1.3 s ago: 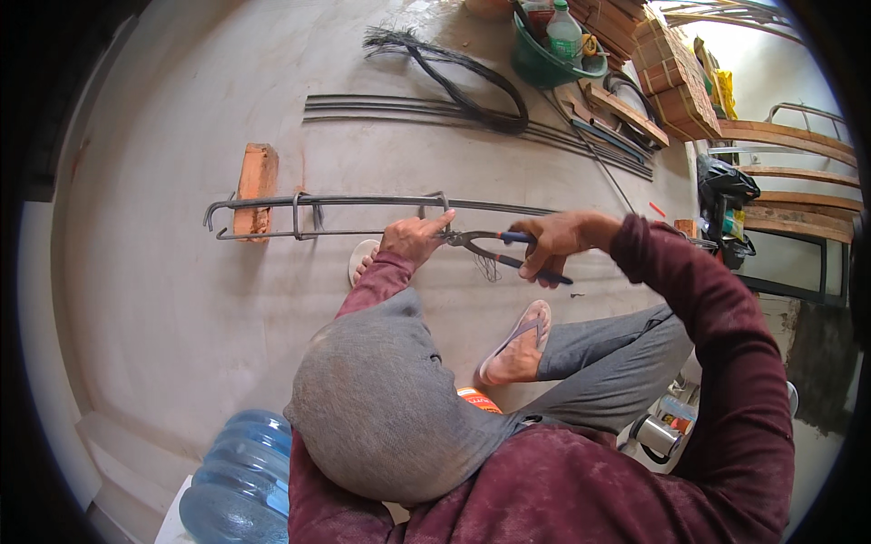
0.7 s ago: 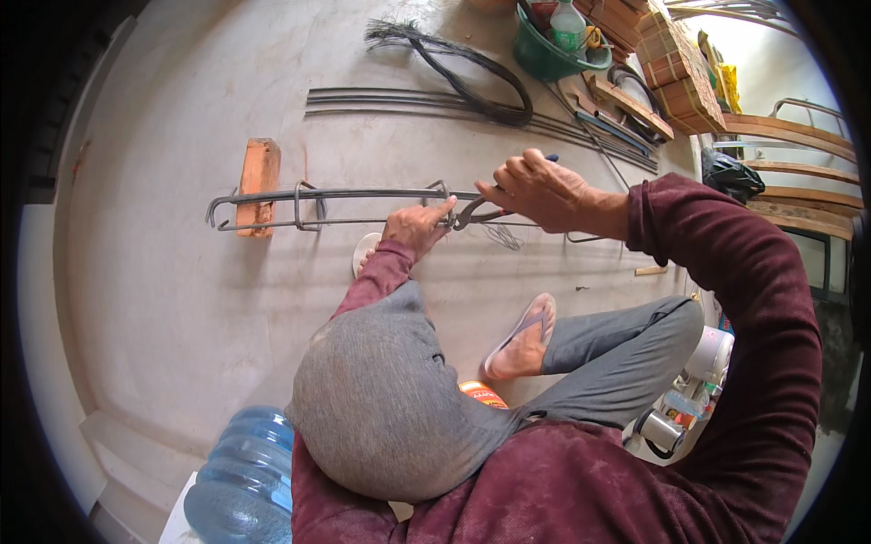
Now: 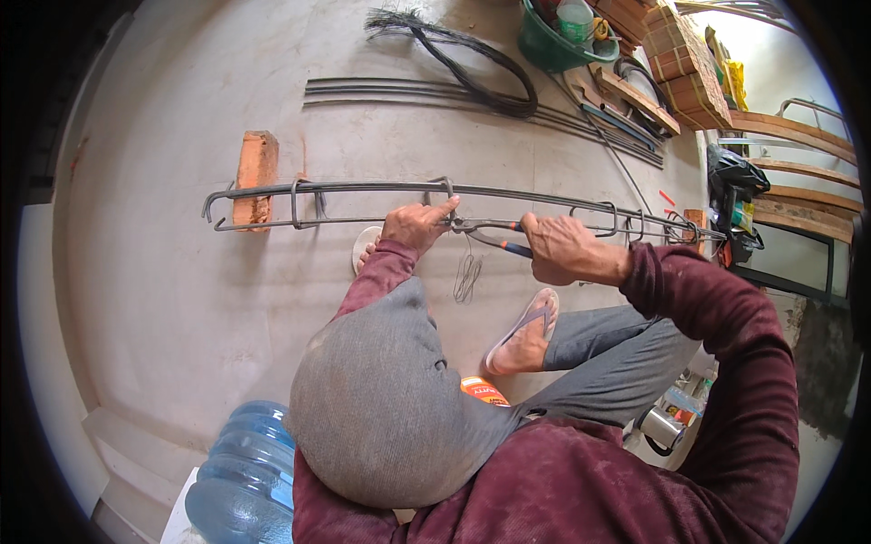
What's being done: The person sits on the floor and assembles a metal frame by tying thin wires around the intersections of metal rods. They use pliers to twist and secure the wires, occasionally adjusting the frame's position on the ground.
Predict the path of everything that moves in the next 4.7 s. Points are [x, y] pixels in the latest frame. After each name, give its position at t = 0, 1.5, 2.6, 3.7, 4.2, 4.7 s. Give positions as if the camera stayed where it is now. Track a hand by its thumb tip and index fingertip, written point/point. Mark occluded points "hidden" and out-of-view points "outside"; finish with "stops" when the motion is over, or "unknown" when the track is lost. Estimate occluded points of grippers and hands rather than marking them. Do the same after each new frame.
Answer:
blue-handled pliers: [493, 234] [484, 265] [474, 285] [487, 311] [465, 267] [472, 296]
folded length of thin tie wire: [467, 275] [467, 275] [467, 275] [420, 285] [244, 196] [534, 194]
left hand: [446, 229]/[459, 198] [441, 230]/[455, 198] [437, 233]/[452, 200] [427, 289]/[430, 293] [214, 158]/[242, 159] [490, 113]/[516, 116]
right hand: [546, 253]/[540, 230] [508, 306]/[516, 277] [486, 288]/[469, 316] [503, 343]/[490, 339] [473, 298]/[472, 286] [487, 268]/[502, 250]

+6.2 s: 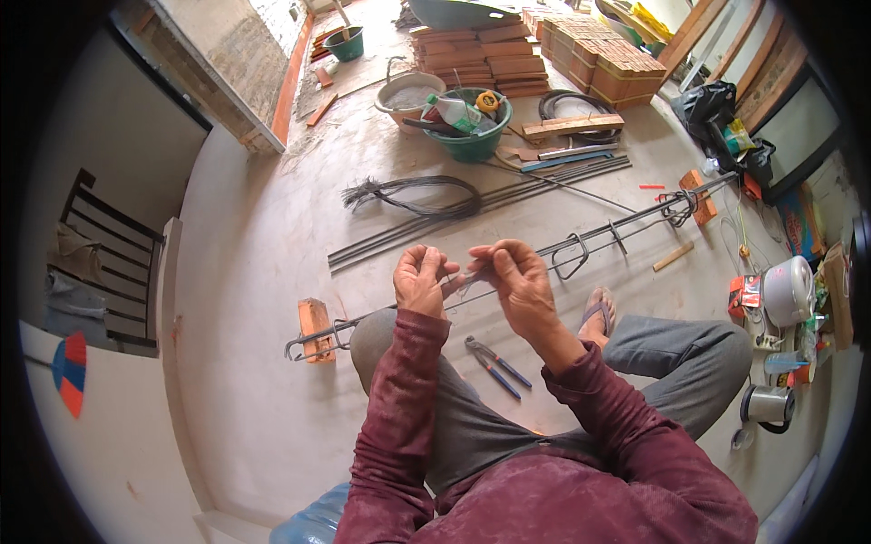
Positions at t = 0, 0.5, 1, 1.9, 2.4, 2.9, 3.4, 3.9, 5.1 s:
folded length of thin tie wire: [464, 282] [396, 315] [326, 354] [332, 380] [352, 375] [380, 343] [452, 333] [452, 325] [456, 320]
rectangular steel stirrup: [569, 256] [569, 256] [569, 256] [569, 256] [569, 256] [569, 256] [572, 253] [560, 255] [526, 274]
left hand: [433, 249]/[430, 249] [306, 298]/[306, 300] [227, 371]/[231, 361] [237, 365]/[241, 358] [255, 346]/[258, 337] [287, 304]/[296, 298] [438, 271]/[443, 274] [512, 289]/[507, 289] [504, 284]/[497, 283]
right hand: [503, 248]/[493, 249] [458, 279]/[465, 257] [357, 349]/[373, 297] [347, 348]/[371, 295] [438, 305]/[468, 254] [438, 313]/[473, 265] [569, 260]/[582, 251] [563, 261]/[571, 264] [525, 293]/[532, 272]

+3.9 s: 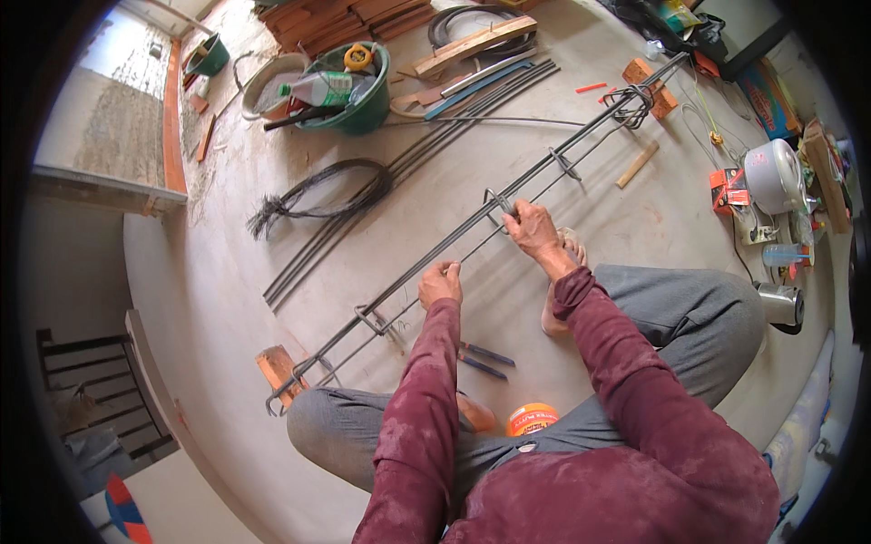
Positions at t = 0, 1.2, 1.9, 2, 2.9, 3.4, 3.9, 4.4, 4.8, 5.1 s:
folded length of thin tie wire: [404, 330] [404, 327] [467, 287] [470, 286] [478, 256] [482, 254] [481, 257] [503, 293] [483, 284] [479, 285]
rectangular steel stirrup: [498, 209] [465, 245] [469, 260] [472, 260] [477, 231] [465, 240] stops
left hand: [456, 265]/[451, 265] [442, 269]/[435, 266] [374, 247]/[412, 238] [376, 246]/[415, 236] [474, 257]/[469, 253] [480, 249]/[476, 254] [480, 247]/[474, 255] [475, 246]/[449, 246] [478, 248]/[441, 250] [477, 250]/[447, 253]
right hand: [505, 214]/[516, 213] [472, 265]/[472, 237] [474, 239]/[463, 248] [474, 239]/[463, 249] [488, 242]/[498, 234] [484, 252]/[489, 244] [484, 257]/[486, 250] [528, 303]/[522, 307] [486, 291]/[483, 295] [479, 289]/[476, 292]

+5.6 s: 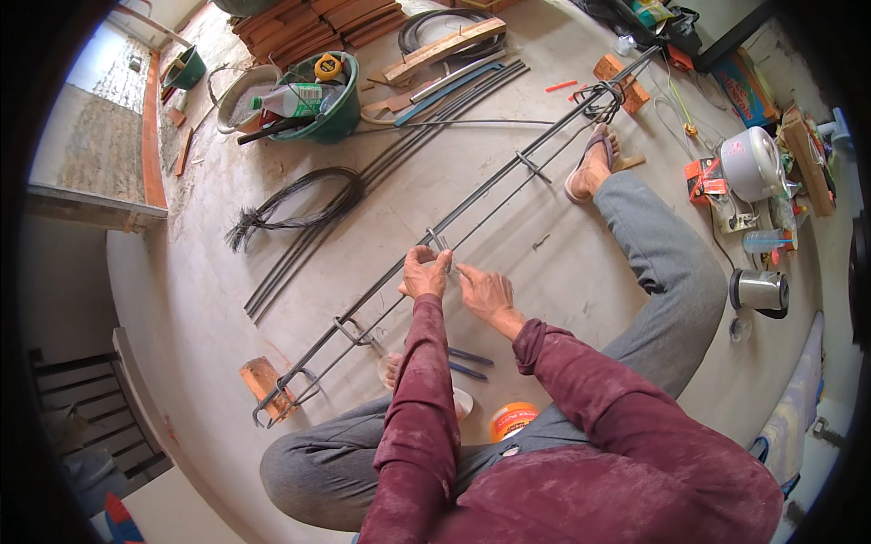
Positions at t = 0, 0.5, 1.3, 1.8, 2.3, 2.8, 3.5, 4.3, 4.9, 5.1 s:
folded length of thin tie wire: [455, 272] [453, 261] [451, 260] [449, 262] [445, 255] [457, 244] [472, 225] [453, 265] [466, 276] [471, 277]
left hand: [448, 253]/[430, 252] [446, 249]/[427, 248] [444, 251]/[431, 256] [445, 257]/[435, 246] [443, 257]/[440, 243] [456, 258]/[449, 245] [451, 253]/[450, 250] [446, 264]/[436, 254] [450, 266]/[447, 254] [455, 265]/[450, 255]
right hand: [463, 278]/[461, 270] [462, 267]/[457, 253] [458, 264]/[454, 257] [456, 263]/[451, 260] [459, 237]/[452, 236] [458, 232]/[460, 221] [482, 266]/[471, 244] [465, 266]/[463, 265] [461, 268]/[461, 274] [457, 260]/[466, 270]

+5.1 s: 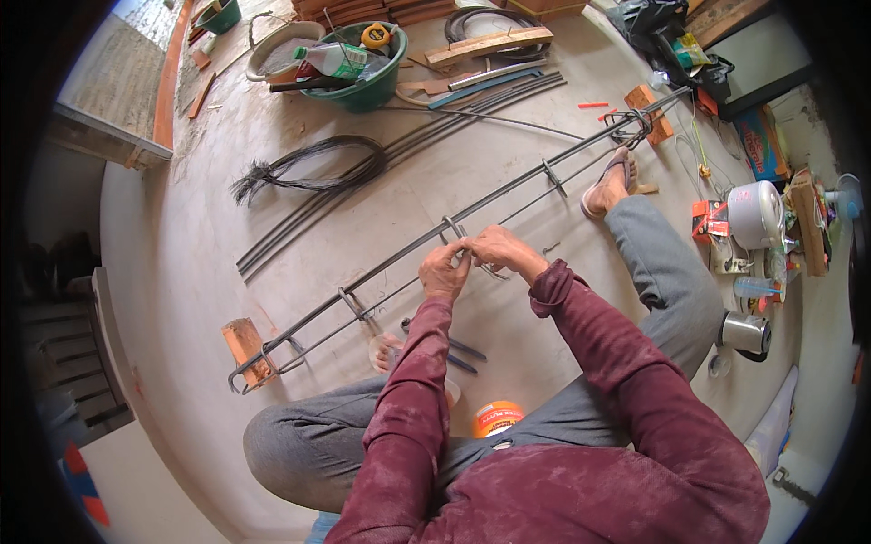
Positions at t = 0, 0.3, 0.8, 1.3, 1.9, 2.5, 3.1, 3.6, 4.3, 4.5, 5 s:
blue-handled pliers: [457, 352] [457, 352] [457, 352] [457, 352] [457, 352] [457, 352] [499, 337] [543, 320] [529, 237] [520, 242] [516, 248]
folded length of thin tie wire: [483, 268] [478, 262] [473, 253] [464, 246] [459, 249] [477, 251] [496, 254] stops
rectangular steel stirrup: [453, 231] [455, 229] [456, 227] [458, 226] [454, 226] [470, 221] stops
left hand: [468, 253]/[465, 242] [470, 251]/[467, 237] [474, 247]/[463, 231] [471, 247]/[455, 223] [476, 245]/[465, 225] [481, 235]/[467, 231] [474, 226]/[465, 242] [475, 224]/[470, 235] stops
right hand: [473, 249]/[478, 261] [471, 247]/[485, 256] [481, 231]/[478, 229] [475, 243]/[483, 242] [479, 260]/[472, 247] [478, 238]/[488, 232] [457, 363]/[444, 340] [581, 334]/[568, 315] [570, 242]/[544, 209] [564, 250]/[539, 215] [552, 256]/[540, 222]

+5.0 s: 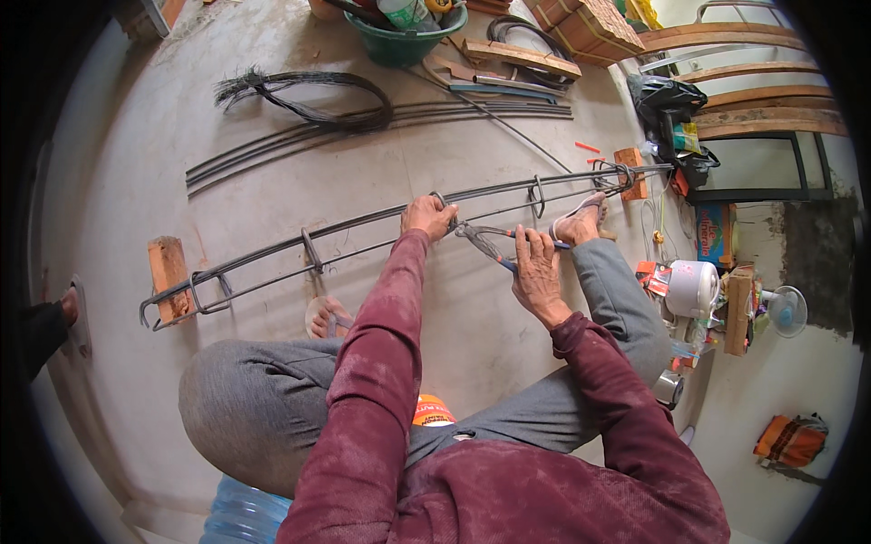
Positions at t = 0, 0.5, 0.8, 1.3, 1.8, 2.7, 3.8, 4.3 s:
blue-handled pliers: [501, 245] [490, 258] [487, 279] [510, 244] [500, 271] [502, 267] [503, 257] [502, 253]
right hand: [520, 264]/[523, 230] [507, 285]/[515, 276] [495, 286]/[483, 299] [539, 269]/[535, 247] [518, 271]/[514, 282] [514, 285]/[514, 288] [515, 263]/[525, 275] [537, 288]/[517, 247]

